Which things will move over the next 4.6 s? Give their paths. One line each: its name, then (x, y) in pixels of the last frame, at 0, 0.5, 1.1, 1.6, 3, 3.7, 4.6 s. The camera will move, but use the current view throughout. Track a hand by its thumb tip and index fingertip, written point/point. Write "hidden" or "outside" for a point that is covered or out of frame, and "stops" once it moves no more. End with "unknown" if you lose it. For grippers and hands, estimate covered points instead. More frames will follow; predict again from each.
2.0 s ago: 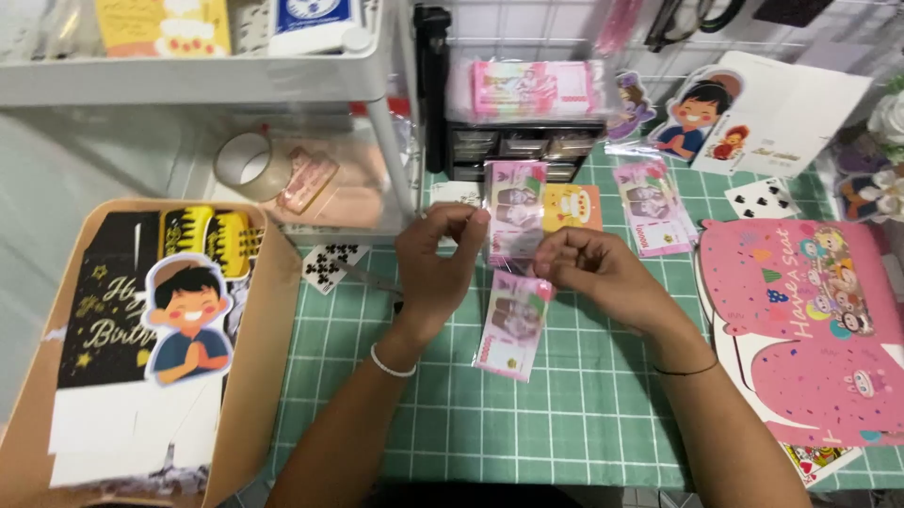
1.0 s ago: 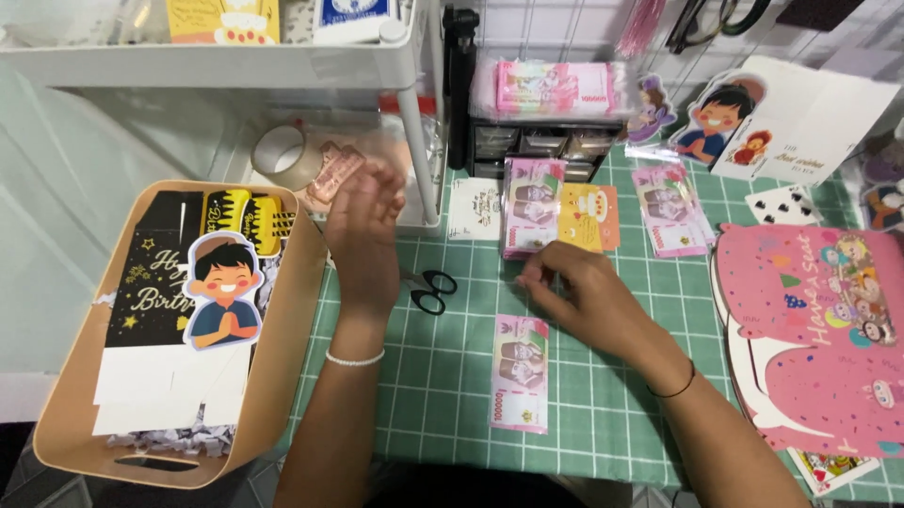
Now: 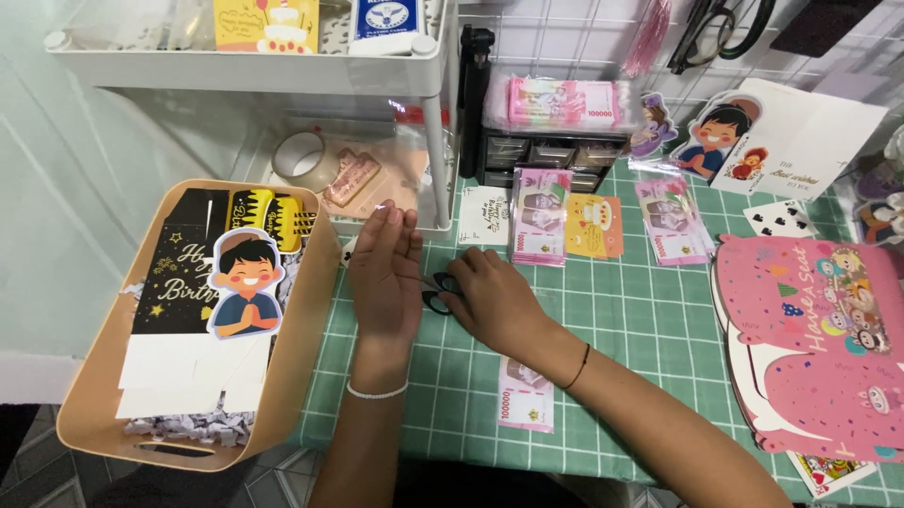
black-handled scissors: (429, 288) (428, 280) (505, 218) (468, 210) (458, 206) (459, 207) (462, 242)
left hand: (393, 216)/(393, 205) (388, 218)/(390, 208) (389, 219)/(387, 210) (397, 219)/(392, 211) (398, 219)/(394, 207) (388, 219)/(392, 208) (369, 263)/(373, 257)
right hand: (446, 296)/(454, 277) (451, 301)/(452, 281) (547, 249)/(562, 249) (505, 230)/(529, 227) (489, 231)/(514, 228) (492, 227)/(517, 229) (469, 262)/(487, 262)

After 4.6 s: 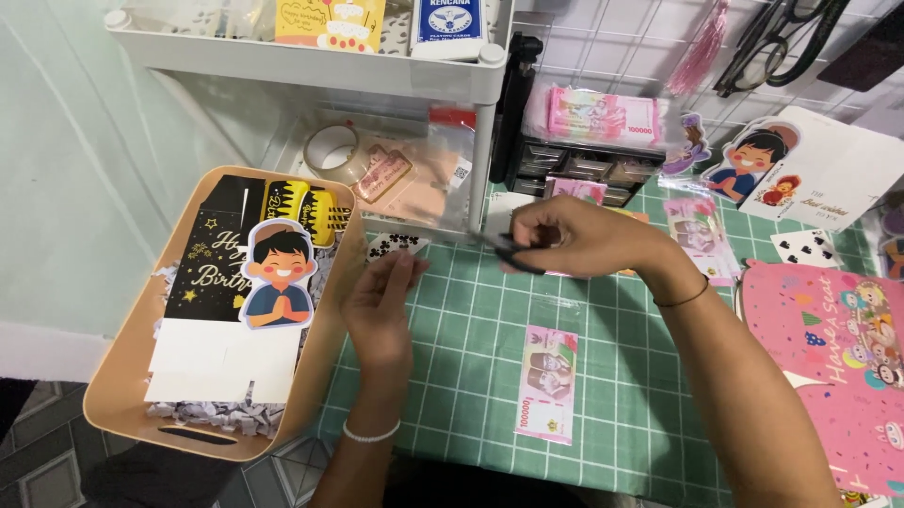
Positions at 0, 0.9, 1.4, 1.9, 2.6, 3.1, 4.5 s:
black-handled scissors: (494, 246) (434, 271) stops
pink banknote in clear sleeve: (548, 384) (548, 384) (548, 384) (553, 386) (584, 305) (550, 290) (546, 287)
piece of clear tape: hidden (485, 255) (542, 246) (605, 218) (612, 219) (588, 204) (571, 216)
left hand: (404, 261)/(408, 255) (471, 281)/(475, 260) (516, 292)/(502, 256) (548, 330)/(544, 311) (604, 256)/(600, 249) (570, 228)/(568, 222) (558, 224)/(563, 214)
right hand: (509, 268)/(526, 269) (488, 258)/(490, 235) (551, 245)/(549, 248) (625, 214)/(630, 206) (623, 244)/(628, 191) (612, 181)/(622, 175) (584, 217)/(588, 214)

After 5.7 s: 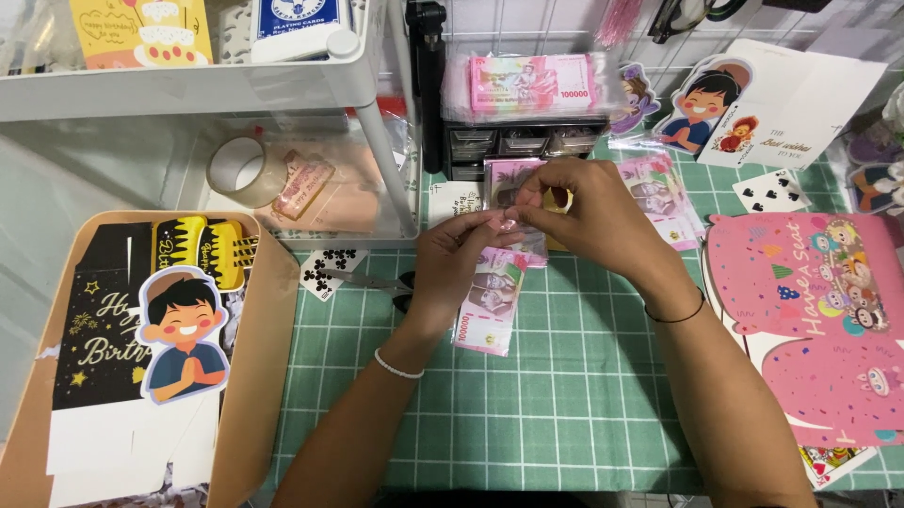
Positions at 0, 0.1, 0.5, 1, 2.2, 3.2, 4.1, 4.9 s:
pink banknote in clear sleeve: (489, 299) (489, 299) (487, 300) (484, 298) (484, 293) hidden (549, 318) (544, 302)
left hand: (495, 221)/(504, 209) (497, 221)/(506, 210) (497, 214)/(503, 206) (496, 218)/(501, 209) (484, 210)/(496, 205) (476, 204)/(484, 222) (495, 236)/(489, 219) (505, 232)/(506, 219)
right hand: (514, 213)/(520, 209) (514, 213)/(522, 210) (515, 213)/(525, 214) (524, 199)/(525, 212) (538, 186)/(543, 188) (559, 203)/(549, 196) (553, 246)/(547, 232) (557, 235)/(557, 222)

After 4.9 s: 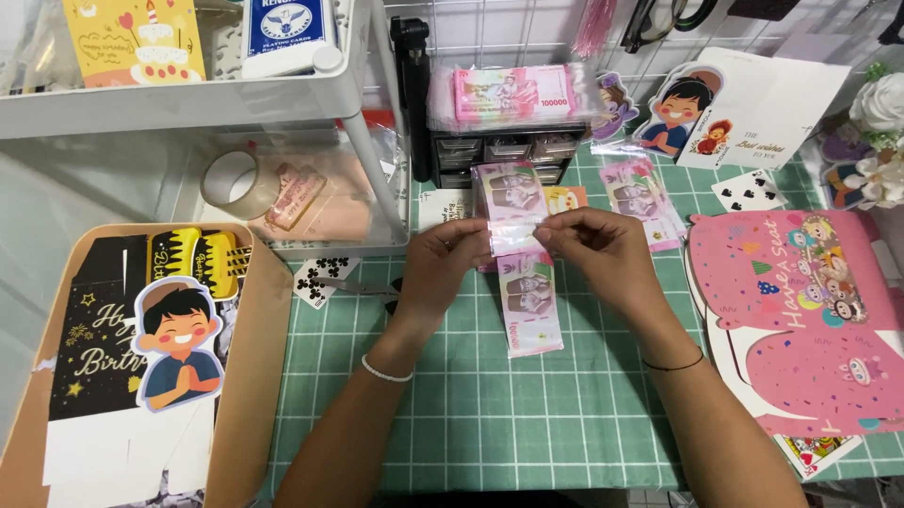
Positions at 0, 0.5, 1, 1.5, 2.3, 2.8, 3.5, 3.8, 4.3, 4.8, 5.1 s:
pink banknote in clear sleeve: (530, 302) (530, 302) (518, 306) (519, 307) (521, 309) (520, 310) (517, 312) (520, 317) (520, 320) stops
right hand: (540, 236)/(540, 224) (534, 234)/(538, 219) (531, 235)/(532, 225) (526, 236)/(527, 226) (526, 236)/(529, 226) (527, 238)/(531, 226) (532, 233)/(529, 228) (523, 231)/(535, 249) (524, 229)/(529, 236) (529, 220)/(530, 228) (527, 224)/(527, 229)

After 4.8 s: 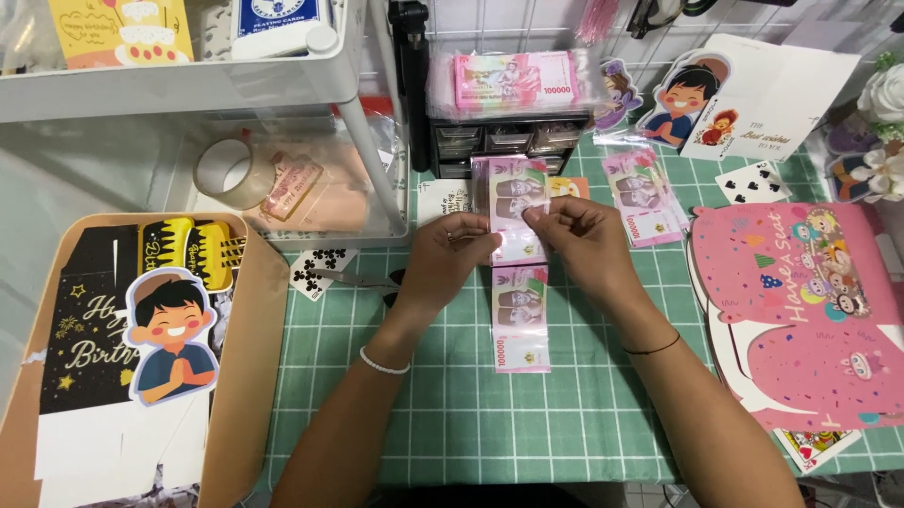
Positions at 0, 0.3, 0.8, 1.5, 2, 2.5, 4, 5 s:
left hand: (500, 239)/(497, 224) (498, 236)/(491, 226) (495, 233)/(480, 211) (490, 224)/(470, 185) (484, 216)/(475, 182) (475, 213)/(474, 182) (478, 214)/(477, 172) (482, 218)/(487, 190)
right hand: (531, 212)/(532, 220) (529, 216)/(529, 221) (528, 241)/(533, 232) (508, 215)/(530, 176) (521, 208)/(531, 173) (525, 203)/(529, 172) (637, 192)/(668, 182) (650, 187)/(675, 173)

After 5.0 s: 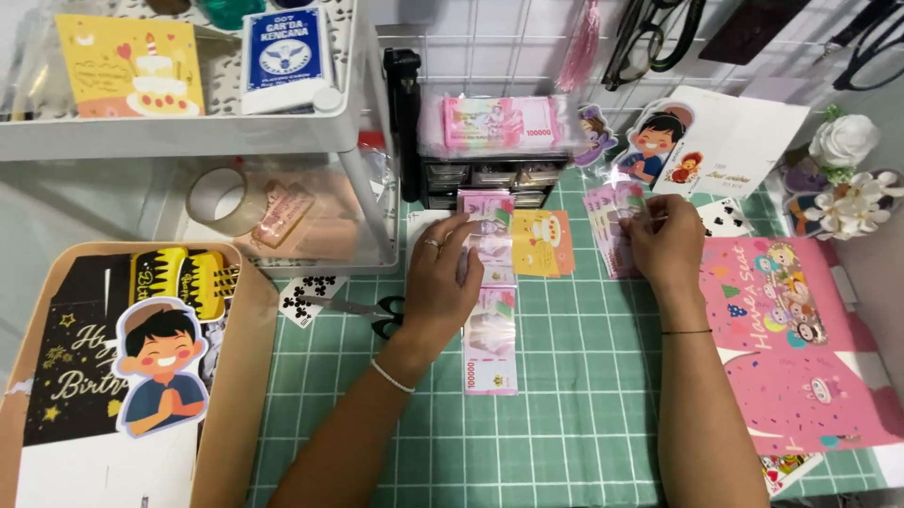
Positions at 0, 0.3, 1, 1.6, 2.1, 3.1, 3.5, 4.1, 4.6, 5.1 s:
black-framed eyeglasses: (637, 45) (637, 45) (637, 45) (637, 45) (637, 45) (637, 45) (637, 45) outside outside outside
left hand: (471, 249)/(476, 224) (468, 250)/(472, 227) (471, 251)/(477, 230) (475, 252)/(479, 231) (472, 254)/(478, 233) (467, 254)/(471, 232) (465, 254)/(470, 233) (468, 257)/(475, 237) stops
right hand: (627, 221)/(649, 208) (629, 220)/(652, 212) (626, 224)/(648, 211) (628, 222)/(648, 206) (629, 221)/(649, 203) (662, 33)/(674, 11) outside outside outside outside

